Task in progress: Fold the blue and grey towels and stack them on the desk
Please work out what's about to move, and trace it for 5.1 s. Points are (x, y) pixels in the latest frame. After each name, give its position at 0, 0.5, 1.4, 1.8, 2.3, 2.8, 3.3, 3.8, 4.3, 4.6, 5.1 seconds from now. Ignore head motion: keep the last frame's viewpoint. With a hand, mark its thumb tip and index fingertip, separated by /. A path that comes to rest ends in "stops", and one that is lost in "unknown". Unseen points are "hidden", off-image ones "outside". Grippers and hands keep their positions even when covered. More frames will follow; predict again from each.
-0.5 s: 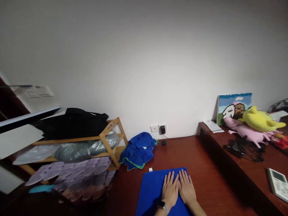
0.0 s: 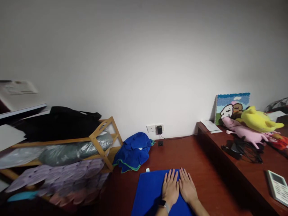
blue square towel with white tag: (160, 197) (164, 200) (162, 201) (162, 201) (160, 203) (161, 203) (160, 210) (161, 207) (161, 207) (162, 209) (163, 209)
left hand: (178, 181)/(178, 170) (150, 182)/(148, 171) (167, 186)/(165, 173) (145, 184)/(144, 173) (182, 202)/(181, 186) (156, 208)/(152, 192) (137, 215)/(135, 199) (186, 215)/(185, 197) outside/(151, 202) outside/(135, 207) outside/(135, 207)
right hand: (180, 180)/(180, 171) (179, 180)/(180, 170) (177, 182)/(179, 172) (177, 181)/(179, 171) (181, 200)/(181, 186) (180, 198)/(182, 184) (181, 208)/(183, 192) (184, 215)/(184, 198) (184, 213)/(186, 196) (184, 213)/(187, 196) (182, 205)/(185, 190)

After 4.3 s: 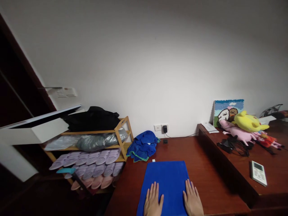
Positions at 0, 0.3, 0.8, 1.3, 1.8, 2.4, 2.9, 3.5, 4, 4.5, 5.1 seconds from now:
left hand: (162, 195)/(158, 183) (149, 197)/(145, 186) (150, 197)/(145, 186) (149, 197)/(145, 186) (183, 169)/(182, 161) (150, 171)/(149, 164) (150, 170)/(149, 164) (183, 180)/(182, 170) (151, 186)/(147, 176) (153, 185)/(148, 175) (185, 193)/(184, 180)
right hand: (183, 192)/(186, 181) (183, 192)/(186, 182) (182, 186)/(185, 177) (179, 168)/(182, 161) (181, 171)/(181, 163) unknown

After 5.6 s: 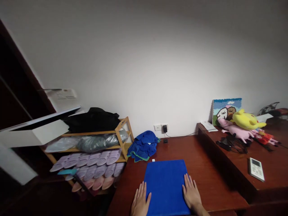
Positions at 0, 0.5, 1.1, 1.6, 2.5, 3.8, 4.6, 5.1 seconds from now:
left hand: (150, 193)/(147, 182) (166, 202)/(166, 189) (164, 201)/(161, 188) (148, 206)/(145, 193) (166, 192)/(162, 180) (185, 182)/(184, 172) (151, 181)/(150, 173) (155, 180)/(154, 170)
right hand: (183, 185)/(184, 175) (183, 196)/(185, 185) (183, 195)/(186, 184) (184, 197)/(186, 186) (184, 198)/(186, 186) (183, 184)/(183, 175) (181, 175)/(182, 166) (181, 173)/(183, 165)

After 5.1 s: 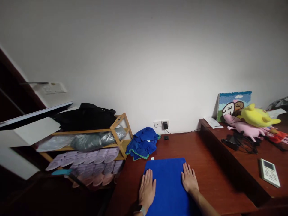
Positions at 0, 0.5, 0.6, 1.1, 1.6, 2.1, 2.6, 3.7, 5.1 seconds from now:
left hand: (155, 179)/(153, 168) (178, 175)/(177, 165) (170, 173)/(168, 164) (153, 173)/(150, 165) (153, 174)/(149, 165) (181, 167)/(181, 159) (154, 166)/(152, 159) (165, 167)/(163, 157) (152, 176)/(148, 168)
right hand: (182, 172)/(184, 163) (182, 173)/(183, 164) (182, 172)/(184, 164) (182, 172)/(184, 164) (180, 165)/(182, 158) (181, 167)/(180, 160) (180, 165)/(182, 158) (180, 165)/(182, 158) (183, 176)/(185, 168)

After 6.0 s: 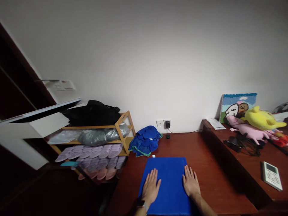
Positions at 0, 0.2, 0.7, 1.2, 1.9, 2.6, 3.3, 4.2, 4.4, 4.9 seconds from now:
left hand: (160, 179)/(157, 170) (151, 180)/(148, 170) (154, 180)/(151, 171) (183, 187)/(183, 176) (150, 190)/(146, 179) (188, 193)/(187, 180) (150, 192)/(146, 180) (182, 178)/(180, 167) (182, 176)/(181, 167) (151, 175)/(149, 166)

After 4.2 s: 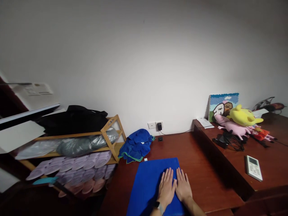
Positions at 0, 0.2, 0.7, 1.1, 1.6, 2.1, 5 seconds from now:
blue square towel with white tag: (157, 185) (157, 186) (157, 186) (158, 186) (159, 185) (160, 185) (186, 145)
left hand: (174, 182)/(173, 170) (174, 180)/(173, 170) (143, 183)/(140, 173) (143, 183)/(141, 173) (155, 176)/(155, 166) (153, 169)/(151, 162) (127, 185)/(127, 178)
right hand: (175, 181)/(176, 171) (175, 180)/(176, 170) (174, 180)/(177, 170) (173, 168)/(175, 160) (173, 168)/(176, 160) (173, 168)/(176, 160) (176, 148)/(178, 142)

